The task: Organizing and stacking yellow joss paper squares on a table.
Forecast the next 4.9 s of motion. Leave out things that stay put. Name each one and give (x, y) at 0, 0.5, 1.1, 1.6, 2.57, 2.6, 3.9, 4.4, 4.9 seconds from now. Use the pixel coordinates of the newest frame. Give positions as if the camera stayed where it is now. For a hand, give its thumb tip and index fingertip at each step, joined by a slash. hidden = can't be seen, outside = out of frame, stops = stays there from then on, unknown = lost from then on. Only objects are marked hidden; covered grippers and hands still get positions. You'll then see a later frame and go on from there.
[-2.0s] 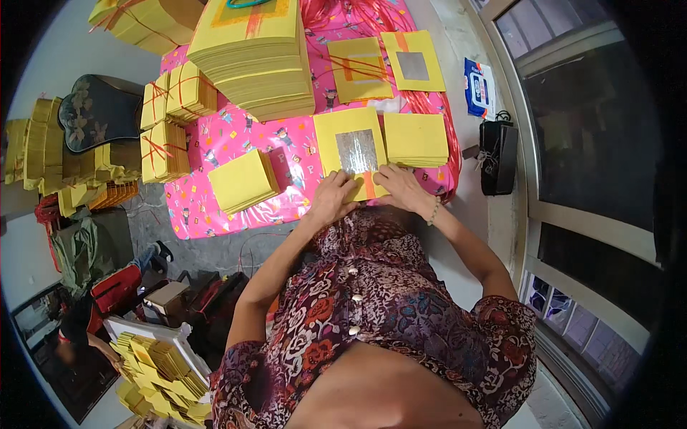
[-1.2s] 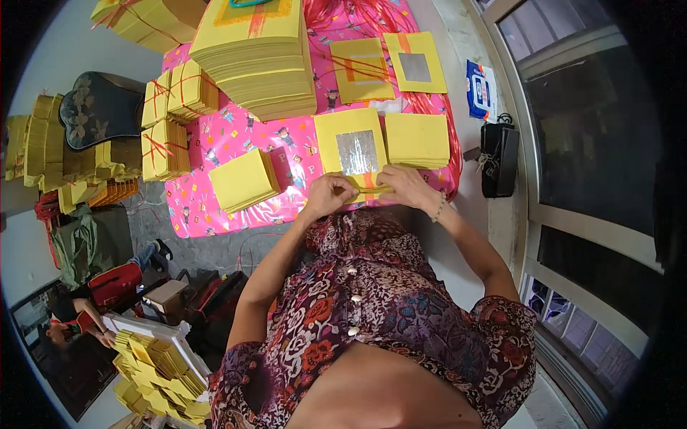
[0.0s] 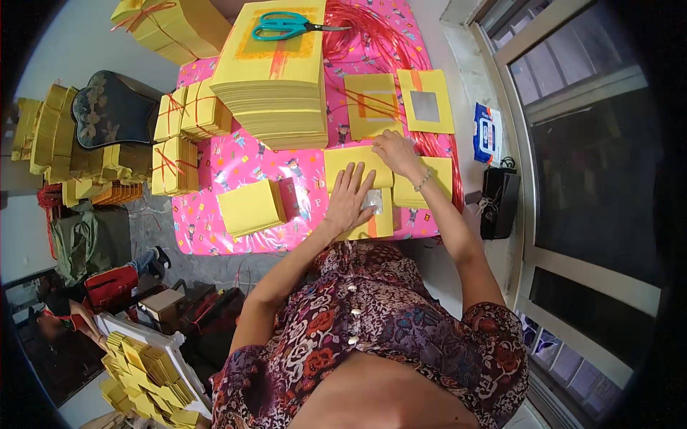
yellow joss paper with silver foil square: (359, 168) (357, 169) (357, 169) (356, 168) (357, 169) (356, 169) (425, 175) (418, 179) (417, 181)
right hand: (375, 149)/(378, 145) (363, 152)/(356, 147) (357, 155)/(354, 151) (377, 181)/(378, 178) (374, 187)/(377, 182) (373, 188)/(377, 182) (446, 185)/(448, 174) (436, 190)/(442, 180) (424, 201)/(432, 177)

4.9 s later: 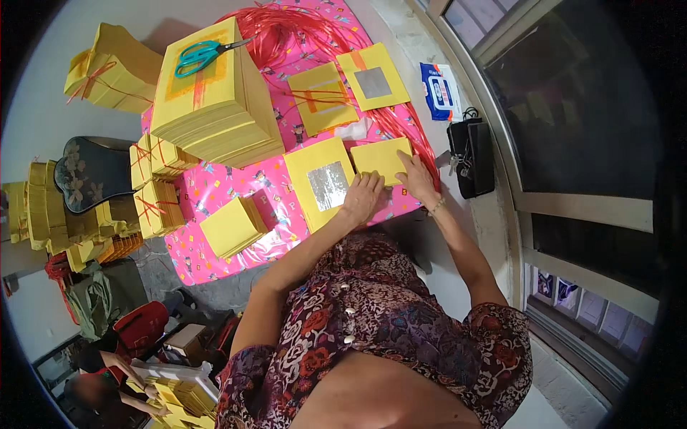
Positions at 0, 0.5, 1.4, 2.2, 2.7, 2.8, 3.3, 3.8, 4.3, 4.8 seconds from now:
yellow joss paper with silver foil square: (326, 184) (326, 184) (321, 188) (321, 189) (319, 187) (319, 186) (307, 172) (308, 165) stops
left hand: (376, 205)/(381, 176) (358, 207)/(361, 185) (334, 229)/(328, 219) (333, 224)/(331, 221) (333, 222)/(329, 221) (333, 222)/(328, 220) (335, 211)/(331, 188) (344, 199)/(335, 163) stops
right hand: (398, 177)/(399, 151) (401, 169)/(401, 150) (360, 219)/(363, 212) (360, 219)/(362, 211) (359, 220)/(355, 207) (360, 214)/(357, 208) (340, 160)/(338, 153) (329, 144)/(324, 136) (317, 152)/(312, 147) (317, 153)/(311, 146)

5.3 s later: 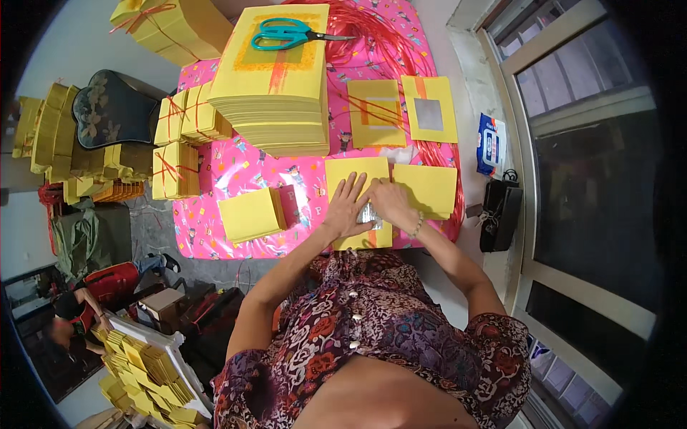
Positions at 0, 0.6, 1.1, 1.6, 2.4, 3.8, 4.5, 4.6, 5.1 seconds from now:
yellow joss paper with silver foil square: (357, 179) (358, 179) (358, 182) (357, 180) (356, 172) (419, 190) (417, 190) (416, 189) (420, 184)
left hand: (371, 225)/(372, 187) (373, 228)/(372, 186) (366, 220)/(367, 181) (363, 212)/(363, 179) (351, 192)/(343, 163) (402, 196)/(401, 161) (394, 190)/(393, 164) (387, 190)/(389, 170) (357, 221)/(363, 210)
right hand: (371, 192)/(376, 190) (377, 200)/(377, 196) (378, 202)/(379, 196) (373, 197)/(377, 192) (366, 185)/(362, 187) (432, 203)/(438, 202) (423, 202)/(434, 187) (425, 200)/(435, 186) (428, 188)/(434, 176)

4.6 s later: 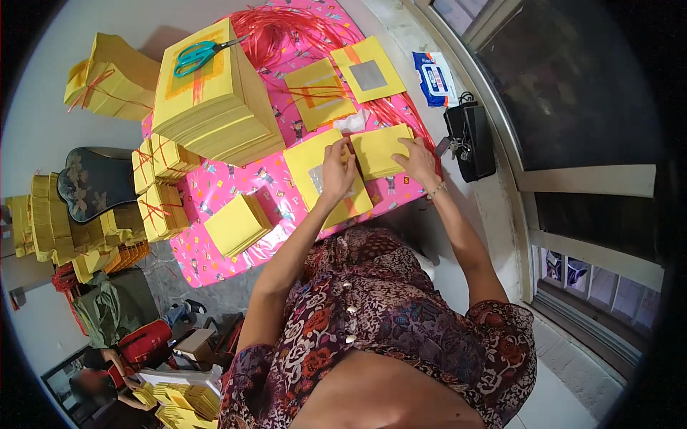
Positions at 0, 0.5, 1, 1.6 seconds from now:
left hand: (351, 158)/(345, 139) (333, 198)/(334, 185) (337, 226)/(328, 206) (337, 226)/(332, 205)
right hand: (395, 157)/(401, 140) (388, 141)/(390, 128) (365, 214)/(355, 193) (332, 149)/(325, 126)

